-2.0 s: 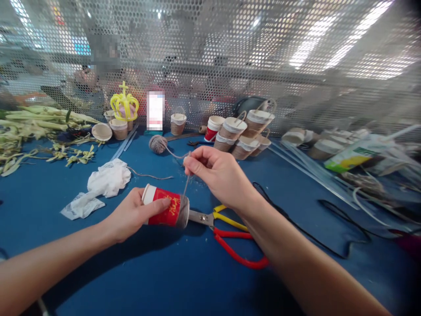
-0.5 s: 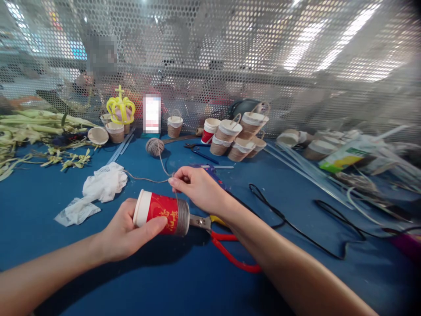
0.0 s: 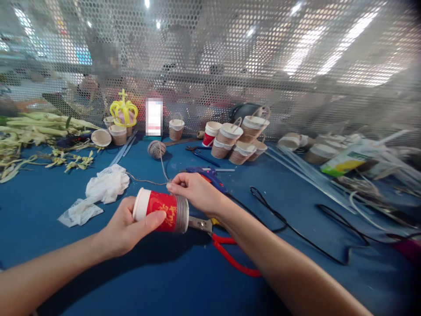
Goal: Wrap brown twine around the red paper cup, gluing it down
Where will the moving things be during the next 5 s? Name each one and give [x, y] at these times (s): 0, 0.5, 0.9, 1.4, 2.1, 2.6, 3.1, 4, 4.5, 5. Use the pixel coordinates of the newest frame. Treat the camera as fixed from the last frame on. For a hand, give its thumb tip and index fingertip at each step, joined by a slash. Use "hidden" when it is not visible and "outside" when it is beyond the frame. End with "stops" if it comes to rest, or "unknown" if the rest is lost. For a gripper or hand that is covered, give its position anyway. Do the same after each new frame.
red paper cup: [161, 211] [148, 191] [150, 193] [150, 193] [158, 203] [162, 208] [160, 211] [155, 194] stops
blue hot glue gun: [205, 175] [205, 175] [205, 175] [205, 175] [205, 175] [205, 175] [205, 175] [217, 171] [208, 196] [206, 197]
brown twine: [167, 179] [158, 163] [158, 163] [158, 163] [158, 163] [164, 178] [150, 177] [154, 169] stops
left hand: [165, 213]/[161, 222] [146, 176]/[151, 179] [148, 178]/[153, 181] [149, 177]/[154, 181] [160, 189]/[171, 194] [168, 208]/[169, 213] [166, 200]/[163, 212] [161, 185]/[163, 192] [162, 188]/[164, 196] [162, 188]/[165, 195]
right hand: [167, 186]/[170, 193] [170, 181]/[169, 184] [168, 192]/[166, 191] [167, 190]/[167, 192] [179, 207]/[186, 213] [181, 193]/[170, 187] [165, 184]/[153, 191] [210, 186]/[215, 189] [200, 208]/[207, 217] [198, 208]/[204, 216]

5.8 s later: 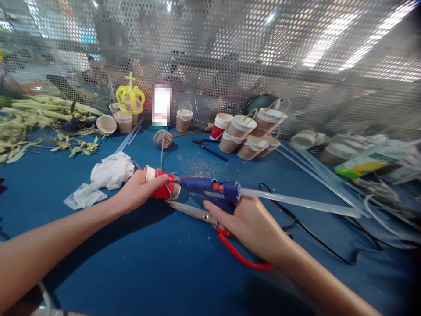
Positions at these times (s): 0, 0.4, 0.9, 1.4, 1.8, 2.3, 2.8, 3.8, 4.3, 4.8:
right hand: [206, 200]/[213, 209] [207, 201]/[216, 210] [211, 203]/[212, 205] [209, 203]/[214, 214] [210, 205]/[211, 207] [210, 205]/[214, 207] [209, 206]/[216, 213] [209, 208]/[218, 219] [209, 207]/[215, 215] [211, 209]/[214, 216]

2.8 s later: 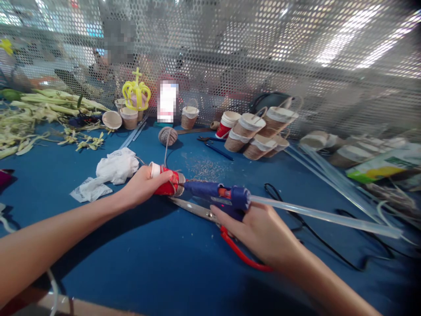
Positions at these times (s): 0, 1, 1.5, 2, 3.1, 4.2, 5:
blue hot glue gun: [220, 194] [219, 194] [218, 195] [217, 197] [219, 195] [220, 183] [225, 181]
left hand: [174, 173]/[177, 181] [174, 173]/[175, 183] [173, 172]/[174, 183] [172, 174]/[172, 184] [172, 173]/[174, 183] [174, 179]/[175, 189] [173, 186]/[170, 197]
right hand: [214, 205]/[220, 212] [214, 207]/[223, 218] [214, 206]/[219, 214] [216, 208]/[219, 215] [215, 208]/[221, 215] [211, 193]/[231, 217] [215, 195]/[227, 212]

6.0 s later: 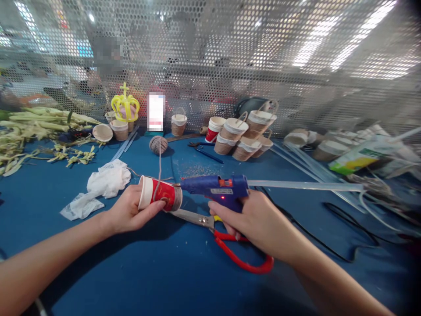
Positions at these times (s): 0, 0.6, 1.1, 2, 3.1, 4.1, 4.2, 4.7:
red paper cup: [161, 194] [159, 192] [161, 195] [159, 193] [160, 195] [163, 204] [164, 205] [168, 213]
blue hot glue gun: [220, 189] [221, 193] [221, 188] [224, 192] [203, 168] [212, 173] stops
brown twine: [160, 165] [160, 165] [160, 165] [160, 165] [160, 165] [184, 151] [185, 151] [186, 162]
left hand: [161, 203]/[159, 210] [161, 199]/[164, 205] [162, 204]/[161, 212] [162, 199]/[162, 208] [162, 201]/[149, 214] [171, 201]/[171, 205] [172, 203]/[172, 210] [173, 216]/[173, 224]
right hand: [209, 205]/[237, 231] [210, 206]/[238, 233] [209, 205]/[239, 232] [211, 208]/[239, 233] [200, 166]/[208, 176] [186, 152]/[181, 160] [186, 151]/[183, 161] [182, 154]/[182, 166]

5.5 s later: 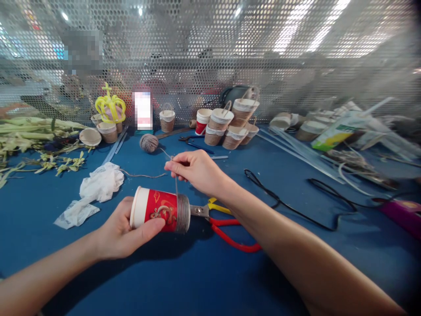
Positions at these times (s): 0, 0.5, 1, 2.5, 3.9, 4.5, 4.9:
red paper cup: [160, 211] [159, 210] [154, 203] [156, 195] [157, 203] [153, 195] [144, 183]
blue hot glue gun: [197, 164] [197, 164] [197, 164] [197, 164] [197, 164] [202, 157] [222, 161]
left hand: [164, 224]/[154, 239] [160, 223]/[161, 233] [157, 208]/[162, 210] [157, 184]/[164, 184] [165, 197]/[163, 205] [160, 192]/[154, 204] [152, 179]/[151, 187]
right hand: [165, 164]/[169, 175] [161, 175]/[163, 184] [158, 181]/[162, 189] [173, 206]/[182, 205] [186, 179]/[176, 181] [209, 166]/[211, 161] [212, 177]/[213, 178]

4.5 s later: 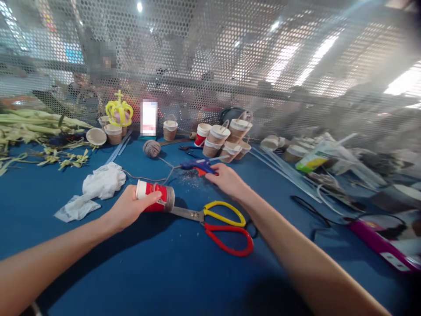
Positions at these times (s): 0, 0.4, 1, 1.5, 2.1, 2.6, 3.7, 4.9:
red paper cup: [155, 196] [148, 184] [153, 190] stops
blue hot glue gun: [201, 166] [221, 171] [207, 198] [202, 204] [202, 203] [203, 202] [205, 202] [206, 194]
left hand: [162, 193]/[156, 204] [156, 180]/[153, 188] [161, 187]/[161, 194] [161, 186]/[163, 194] [163, 186]/[161, 195] [165, 186]/[165, 194] [163, 189]/[165, 197] [163, 193]/[163, 201]
right hand: [207, 174]/[208, 171] [211, 184]/[211, 185] [195, 208]/[204, 216] [191, 208]/[196, 212] [192, 208]/[196, 212] [195, 206]/[197, 211] [197, 205]/[197, 211] [198, 204]/[205, 212]

